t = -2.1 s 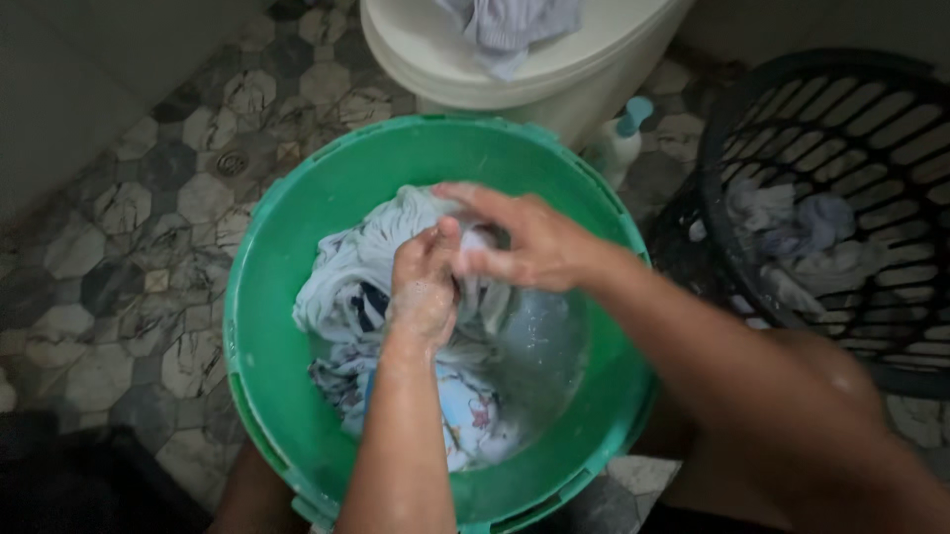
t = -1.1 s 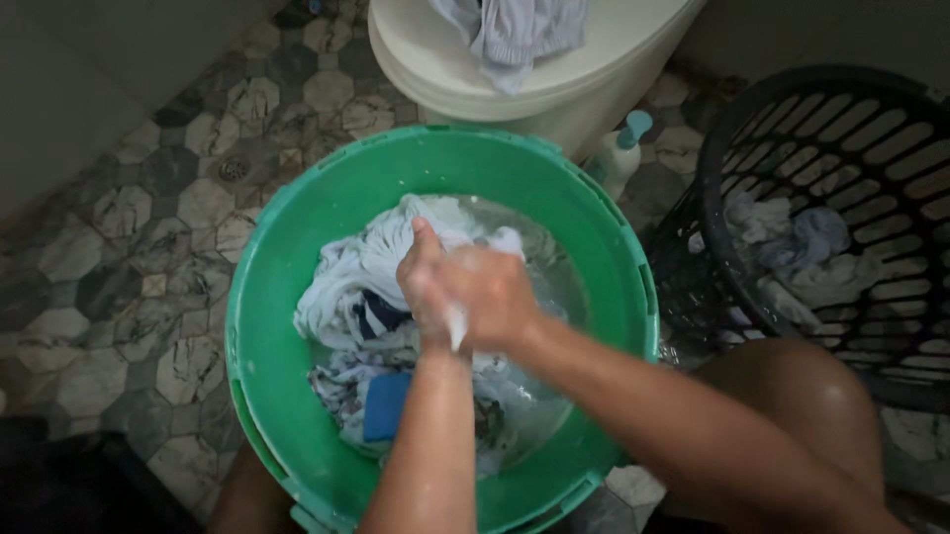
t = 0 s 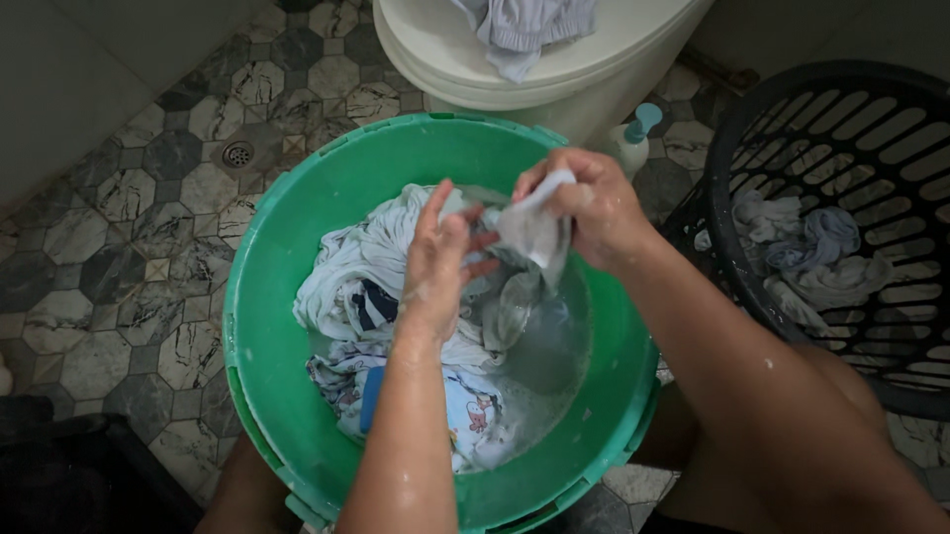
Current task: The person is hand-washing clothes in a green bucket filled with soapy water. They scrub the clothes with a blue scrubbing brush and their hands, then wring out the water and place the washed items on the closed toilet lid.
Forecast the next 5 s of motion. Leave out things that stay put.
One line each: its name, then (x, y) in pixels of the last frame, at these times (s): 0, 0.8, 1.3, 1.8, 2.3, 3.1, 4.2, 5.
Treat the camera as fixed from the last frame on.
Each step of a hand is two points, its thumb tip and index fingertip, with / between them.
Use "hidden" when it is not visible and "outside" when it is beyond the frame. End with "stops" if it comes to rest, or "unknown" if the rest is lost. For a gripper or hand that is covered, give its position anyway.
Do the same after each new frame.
small white garment: (534, 230) (507, 274) (481, 265) (474, 277) (476, 277) (490, 253) (476, 287) (535, 155)
left hand: (450, 222)/(465, 202) (486, 252)/(487, 245) (427, 213)/(460, 243) (421, 228)/(459, 253) (424, 223)/(456, 266) (448, 222)/(465, 239) (433, 222)/(461, 231) (525, 268)/(517, 254)
right hand: (560, 208)/(562, 192) (532, 273)/(525, 255) (489, 265)/(491, 257) (445, 168)/(454, 196) (456, 189)/(458, 199) (509, 188)/(511, 231) (422, 214)/(439, 239) (565, 47)/(568, 46)

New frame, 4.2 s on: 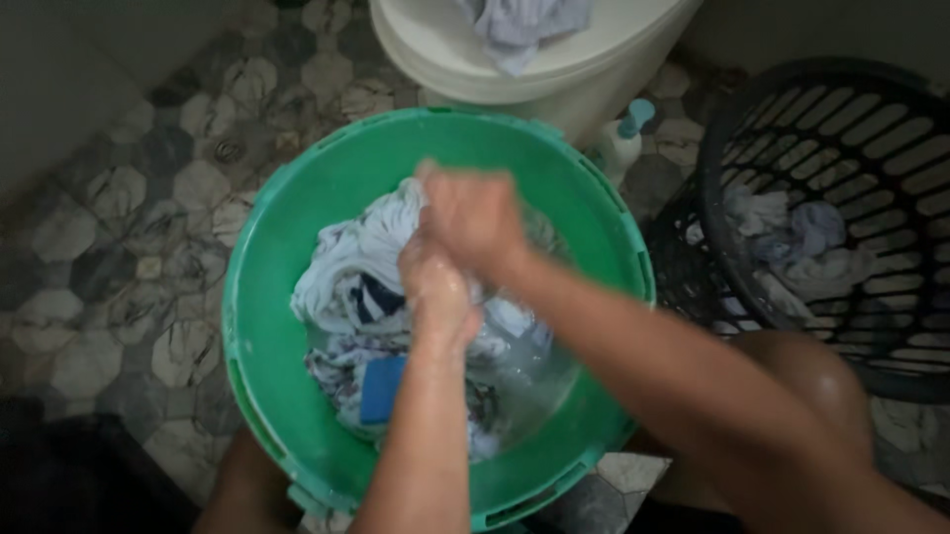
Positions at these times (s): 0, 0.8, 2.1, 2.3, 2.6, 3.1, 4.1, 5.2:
small white garment: (472, 279) (532, 145) (461, 261) (499, 240) (546, 215) (505, 255) (510, 234) (500, 277)
left hand: (429, 213)/(457, 224) (522, 259)/(513, 245) (427, 233)/(441, 244) (515, 286)/(489, 251) (468, 235)/(480, 241) (429, 203)/(462, 235) (505, 282)/(481, 251) (467, 220)/(485, 254)
right hand: (417, 206)/(435, 231) (563, 34)/(566, 33) (461, 284)/(453, 222) (508, 251)/(495, 220) (564, 124)/(581, 102) (422, 276)/(437, 279) (541, 224)/(527, 203) (463, 196)/(467, 185)

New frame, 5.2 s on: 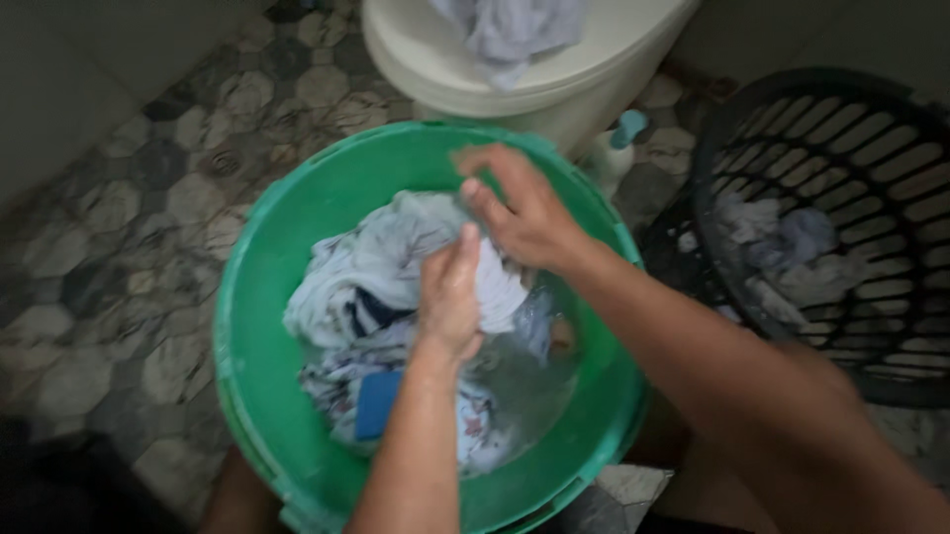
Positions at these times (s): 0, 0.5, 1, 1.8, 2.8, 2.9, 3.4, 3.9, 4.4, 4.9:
small white garment: (496, 285) (550, 197) (484, 269) (456, 244) (433, 267) (458, 261) (488, 275) (491, 296) (465, 259) (459, 221)
left hand: (463, 229)/(481, 262) (517, 272)/(513, 251) (448, 228)/(458, 229) (417, 214)/(434, 230) (398, 228)/(426, 207) (431, 226)/(447, 211) (461, 262)/(451, 196) (436, 312)/(538, 256) (511, 285)/(497, 275) (501, 273)/(465, 255)
right hand: (460, 205)/(463, 194) (571, 167)/(550, 127) (423, 294)/(447, 282) (439, 229)/(442, 230) (501, 200)/(476, 205) (489, 194)/(459, 201) (468, 259)/(469, 218) (477, 301)/(468, 254) (436, 256)/(449, 226) (445, 226)/(458, 212)

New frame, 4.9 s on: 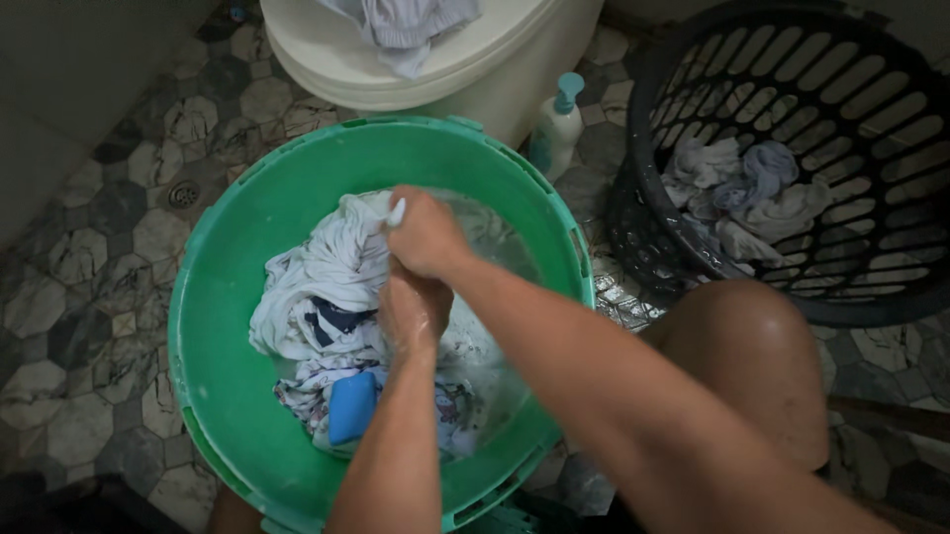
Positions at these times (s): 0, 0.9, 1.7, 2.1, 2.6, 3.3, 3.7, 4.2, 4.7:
small white garment: (398, 220) hidden (739, 168) stops
small lavender garment: (469, 309) (461, 308) (279, 296) (320, 287) (326, 237) (325, 223) (332, 249) (307, 248) (365, 204)
blue soap bar: (352, 406) (352, 406) (345, 400) (400, 259) (377, 250) (334, 234) (332, 244) (330, 257) (321, 299)
left hand: (444, 263)/(409, 252) (437, 278)/(426, 272) (294, 268)/(268, 262) (323, 265)/(314, 266) (231, 201)/(272, 213) (316, 235)/(338, 233) (278, 237)/(304, 232) (346, 232)/(361, 213) (372, 235)/(375, 219)
right hand: (377, 229)/(390, 212) (507, 175)/(494, 132) (365, 446)/(335, 425) (385, 230)/(371, 234) (359, 239)/(316, 245) (333, 236)/(337, 208) (369, 228)/(349, 237) (350, 256)/(351, 221) (361, 215)/(378, 175)

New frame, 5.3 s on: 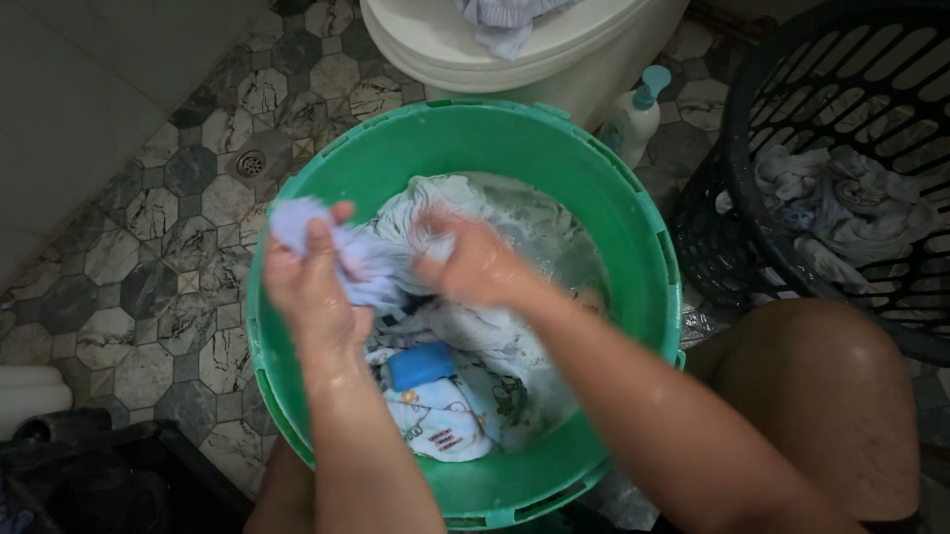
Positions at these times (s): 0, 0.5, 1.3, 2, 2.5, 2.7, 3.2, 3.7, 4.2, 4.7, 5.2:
small lavender garment: (344, 252) (465, 199) (481, 264) (535, 191) (485, 227) (478, 273) (470, 235) (482, 238) (494, 242) (500, 208) (478, 269)
left hand: (316, 215)/(315, 209) (465, 243)/(459, 230) (446, 212)/(467, 233) (510, 251)/(504, 246) (422, 203)/(452, 227) (432, 210)/(460, 223) (473, 232)/(469, 220) (409, 215)/(443, 219) (424, 210)/(450, 204) (480, 244)/(473, 237) (417, 214)/(451, 236)
right hand: (409, 297)/(408, 247) (487, 166)/(485, 158) (445, 165)/(455, 197) (563, 138)/(570, 121) (417, 203)/(427, 209) (447, 171)/(453, 197) (486, 240)/(487, 220) (430, 172)/(447, 182) (418, 188)/(432, 193) (500, 169)/(505, 161) (440, 175)/(449, 177)

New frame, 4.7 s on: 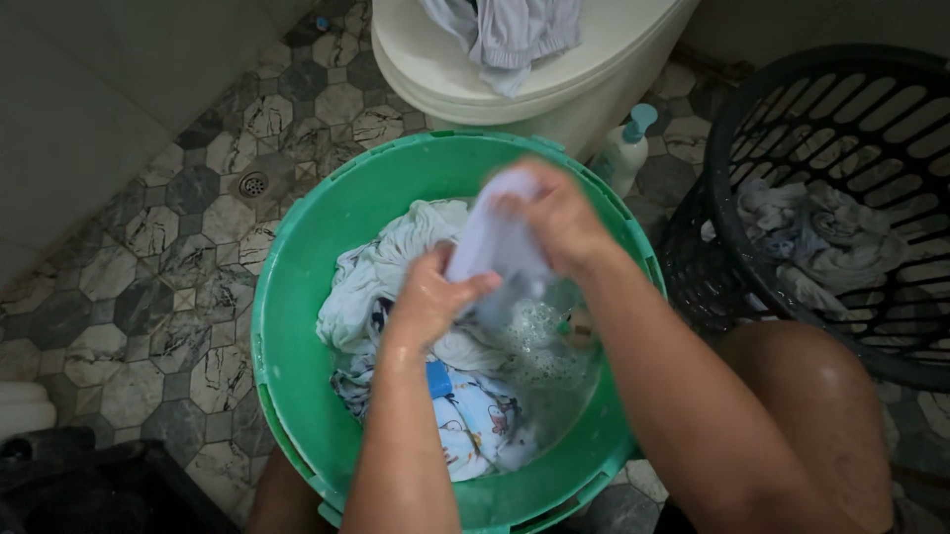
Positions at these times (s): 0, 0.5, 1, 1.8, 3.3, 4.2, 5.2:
small lavender garment: (497, 237) (475, 295) (459, 268) (460, 297) (478, 241) (448, 257) (502, 279)
left hand: (478, 270)/(470, 265) (420, 242)/(451, 263) (431, 236)/(443, 245) (414, 242)/(441, 252) (480, 252)/(469, 258) (415, 231)/(441, 247) (411, 236)/(437, 266)
right hand: (499, 202)/(503, 195) (441, 206)/(449, 208) (469, 267)/(474, 254) (422, 224)/(428, 225) (493, 219)/(494, 209) (433, 216)/(440, 200) (429, 220)/(441, 224)

